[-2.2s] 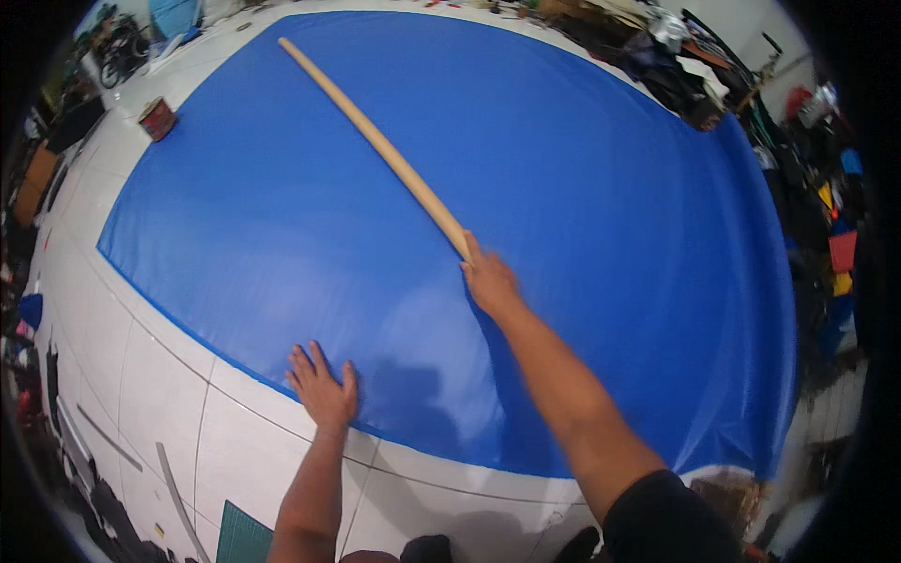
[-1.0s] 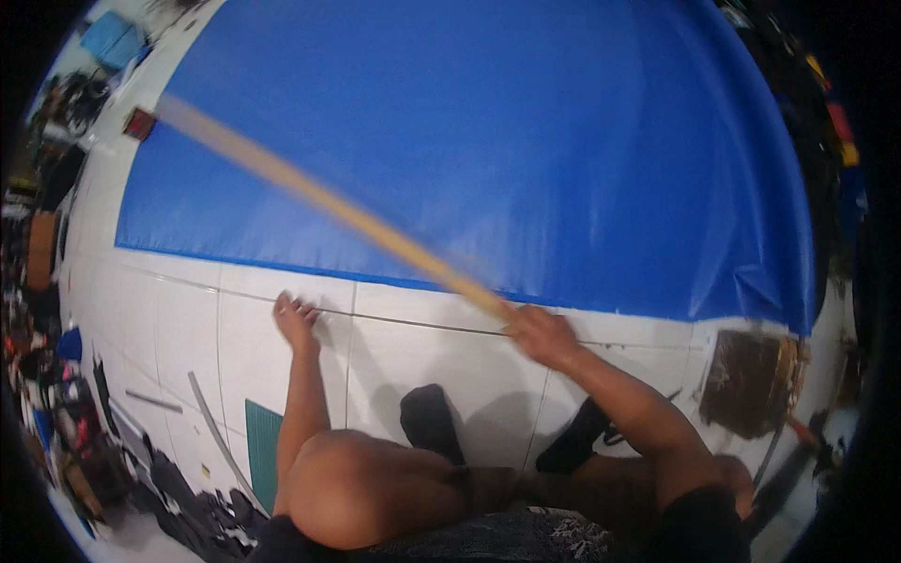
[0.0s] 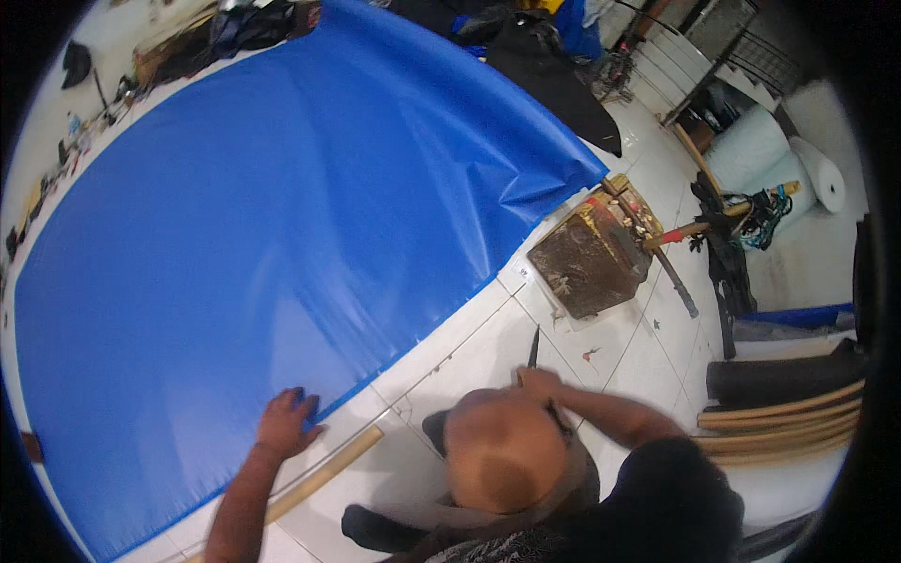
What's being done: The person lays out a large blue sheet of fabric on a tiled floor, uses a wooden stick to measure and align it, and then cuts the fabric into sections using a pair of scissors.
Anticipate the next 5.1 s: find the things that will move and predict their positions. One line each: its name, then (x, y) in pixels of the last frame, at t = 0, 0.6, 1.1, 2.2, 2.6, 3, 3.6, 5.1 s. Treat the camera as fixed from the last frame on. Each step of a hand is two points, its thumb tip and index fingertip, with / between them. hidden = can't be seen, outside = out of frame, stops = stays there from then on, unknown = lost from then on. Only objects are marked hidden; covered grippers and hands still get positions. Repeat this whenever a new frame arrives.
black-handled scissors: (534, 360) (525, 371) (417, 403) (388, 406) (369, 379) (364, 370) (346, 347) (252, 207)
large blue fabric sheet: (282, 239) (309, 247) (300, 290) (294, 272) (294, 272) (290, 263) (284, 259) (292, 272)
left hand: (321, 431)/(314, 400) (363, 395)/(360, 387) (366, 391)/(364, 384) (363, 389)/(360, 388) (363, 391)/(362, 389) (367, 406)/(361, 388) (368, 414)/(360, 393) (380, 424)/(367, 398)
right hand: (506, 391)/(522, 380) (509, 409)/(515, 410) (476, 422)/(476, 442) (398, 439)/(412, 439) (377, 416)/(393, 419) (373, 407)/(392, 412) (352, 384)/(371, 390) (258, 242)/(277, 262)

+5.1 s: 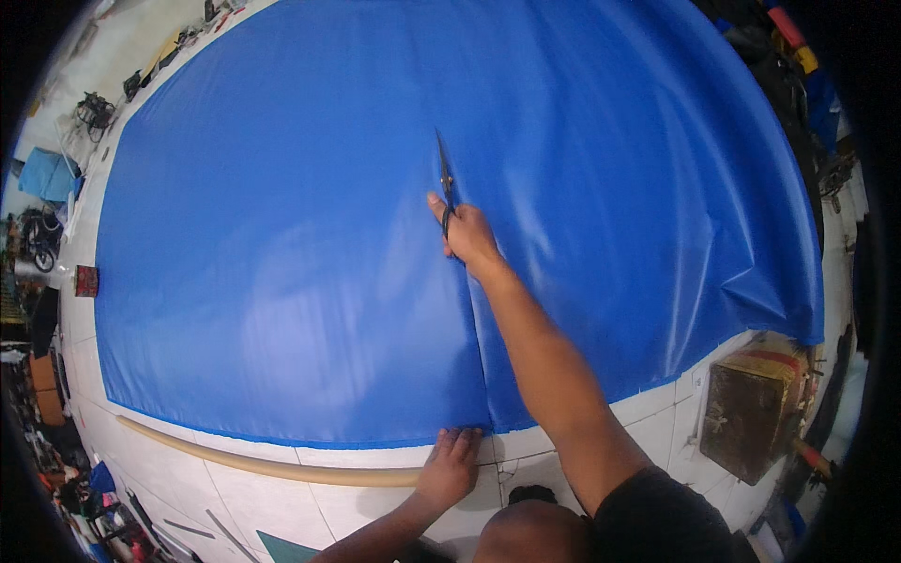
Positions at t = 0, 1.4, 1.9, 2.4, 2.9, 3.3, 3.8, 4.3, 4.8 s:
black-handled scissors: (446, 183) (427, 115) (422, 92) (405, 31) (400, 2) (396, 7) outside outside outside
large blue fabric sheet: (458, 225) (452, 166) stops
left hand: (473, 463)/(476, 432) (454, 246)/(426, 212) (460, 262)/(431, 228) (463, 270)/(438, 238) (447, 223)/(426, 209) (387, 54)/(371, 43) (391, 68)/(375, 56) (395, 74)/(378, 64) (399, 76)/(383, 69)
right hand: (431, 195)/(448, 230) (424, 174)/(435, 203) (414, 143)/(430, 165) (404, 78)/(417, 106) (398, 44)/(410, 70) (399, 52)/(411, 73) (395, 25)/(405, 46) outside/(399, 7) outside

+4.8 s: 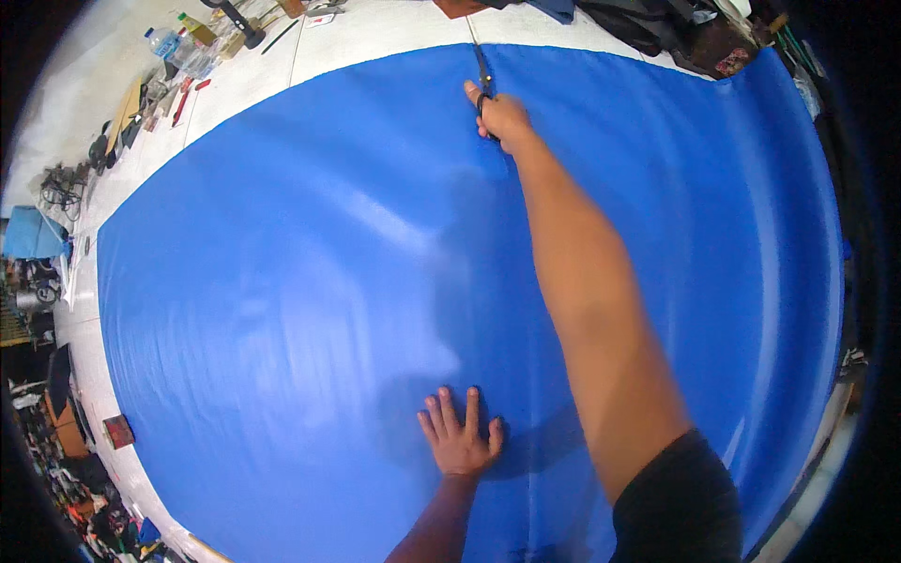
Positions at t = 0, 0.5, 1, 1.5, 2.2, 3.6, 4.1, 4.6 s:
black-handled scissors: (486, 80) (614, 392) (609, 495) (631, 559) outside outside stops
large blue fabric sheet: (521, 303) (521, 303) (521, 303) (521, 303) (521, 303) (707, 527) hidden hidden
left hand: (494, 418)/(471, 391) (495, 414)/(472, 385) (468, 388)/(443, 359) outside/(380, 558) outside outside unknown
right hand: (462, 85)/(478, 122) (584, 423)/(607, 402) (582, 499)/(612, 490) (607, 543)/(628, 530) outside outside unknown

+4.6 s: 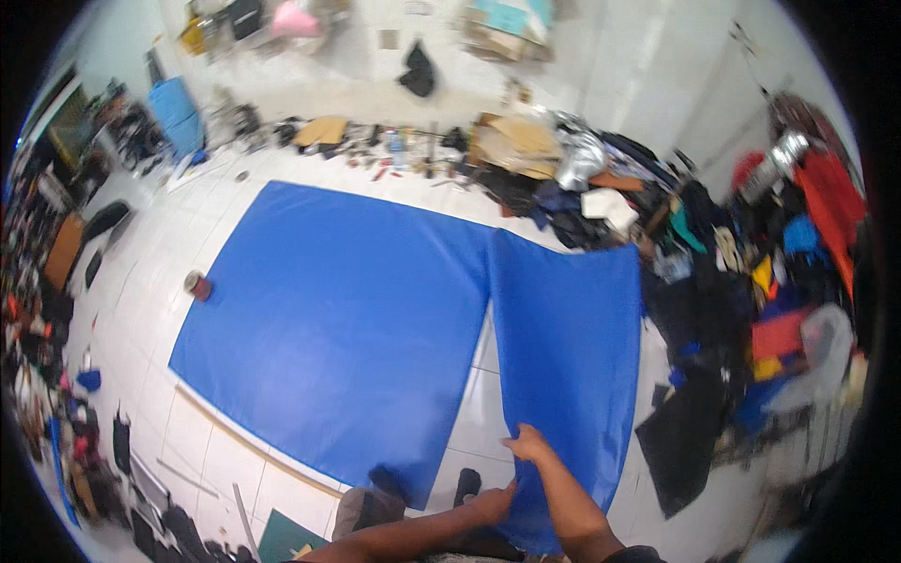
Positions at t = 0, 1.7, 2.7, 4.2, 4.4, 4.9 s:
large blue fabric sheet: (566, 366) (406, 354) (306, 307) (325, 356) (329, 350) (351, 353)
left hand: (503, 508)/(510, 479) (111, 376)/(112, 378) (153, 201)/(156, 198) (243, 231)/(245, 239) (249, 235)/(251, 241) (244, 244)/(243, 250)
right hand: (506, 435)/(517, 430) (325, 350)/(333, 353) (162, 279)/(164, 282) (184, 329)/(186, 329) (185, 336)/(187, 338) (195, 282)/(197, 289)

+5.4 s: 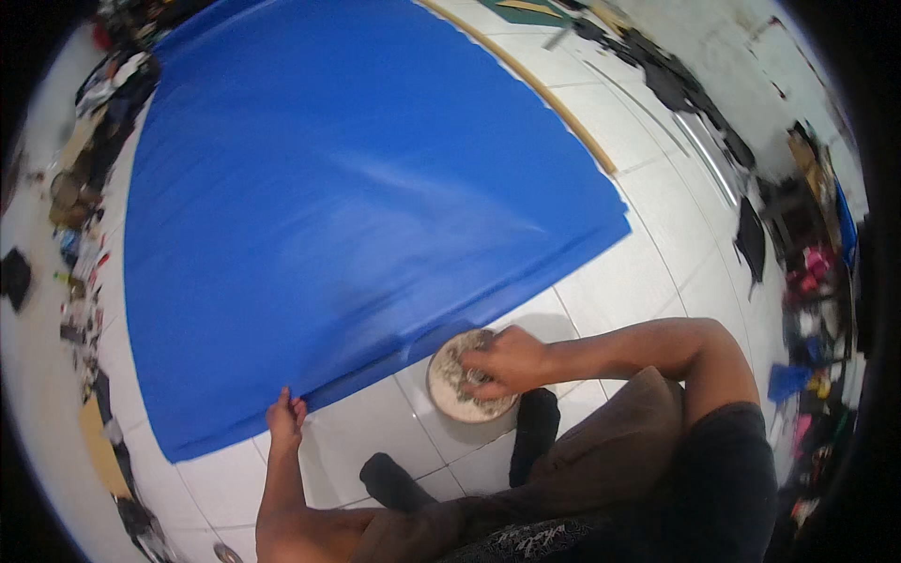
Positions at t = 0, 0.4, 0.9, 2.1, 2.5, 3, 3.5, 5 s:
large blue fabric sheet: (352, 197) (358, 195) (368, 176) (391, 172) (381, 175) (395, 180) (402, 178) (386, 237)
red cement-filled can: (472, 374) (482, 416) stops
left hand: (282, 388)/(289, 401) (283, 398)/(282, 412) (270, 401)/(268, 409) (274, 409)/(273, 410) (270, 409)/(274, 414) (269, 410)/(273, 409) (271, 410)/(275, 412) (276, 410)/(278, 419)
right hand: (472, 394)/(475, 368) (491, 447)/(480, 419) (531, 275)/(540, 249) (571, 258)/(589, 246) (590, 249)/(605, 243) (627, 248)/(632, 239) (582, 261)/(596, 250) (581, 260)/(596, 246)

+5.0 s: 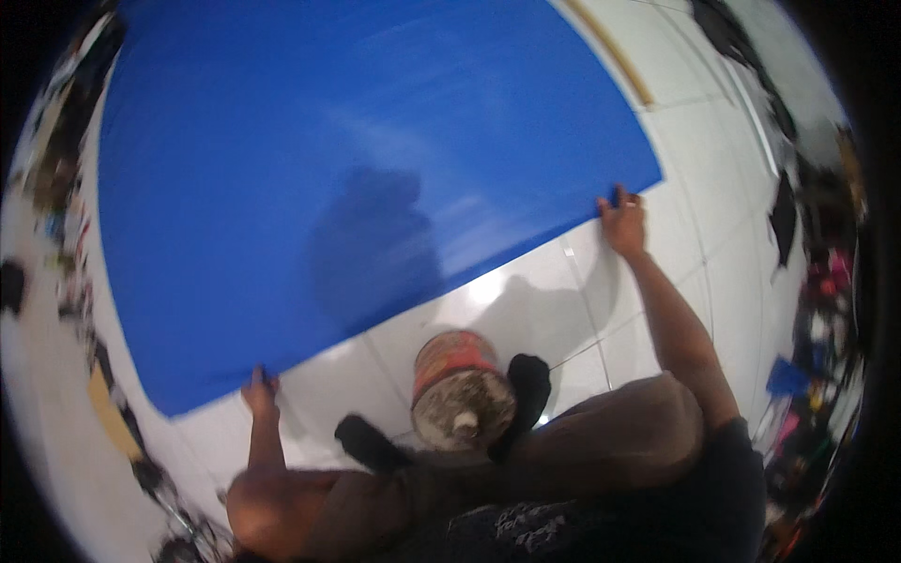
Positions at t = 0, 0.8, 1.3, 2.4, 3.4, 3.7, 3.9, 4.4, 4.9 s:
large blue fabric sheet: (359, 162) (261, 202) (236, 206) (346, 129) (379, 141) (330, 199) stops
red cement-filled can: (460, 394) (460, 394) (460, 394) (460, 394) (460, 394) (455, 397) (462, 395) (415, 297) (370, 262)
left hand: (255, 367)/(258, 376) (244, 364)/(255, 372) (232, 377)/(237, 388) (294, 366)/(278, 341) (295, 365)/(277, 334) (300, 366)/(279, 336) (302, 362)/(281, 329) (304, 362)/(281, 322) (290, 346)/(261, 314)
right hand: (595, 197)/(615, 182) (532, 255)/(524, 219) (535, 258)/(529, 219) (542, 207)/(554, 181) (608, 168)/(621, 157) (478, 426)/(462, 395) (487, 429)/(468, 414) (423, 333)/(435, 306) (383, 299)/(374, 250)

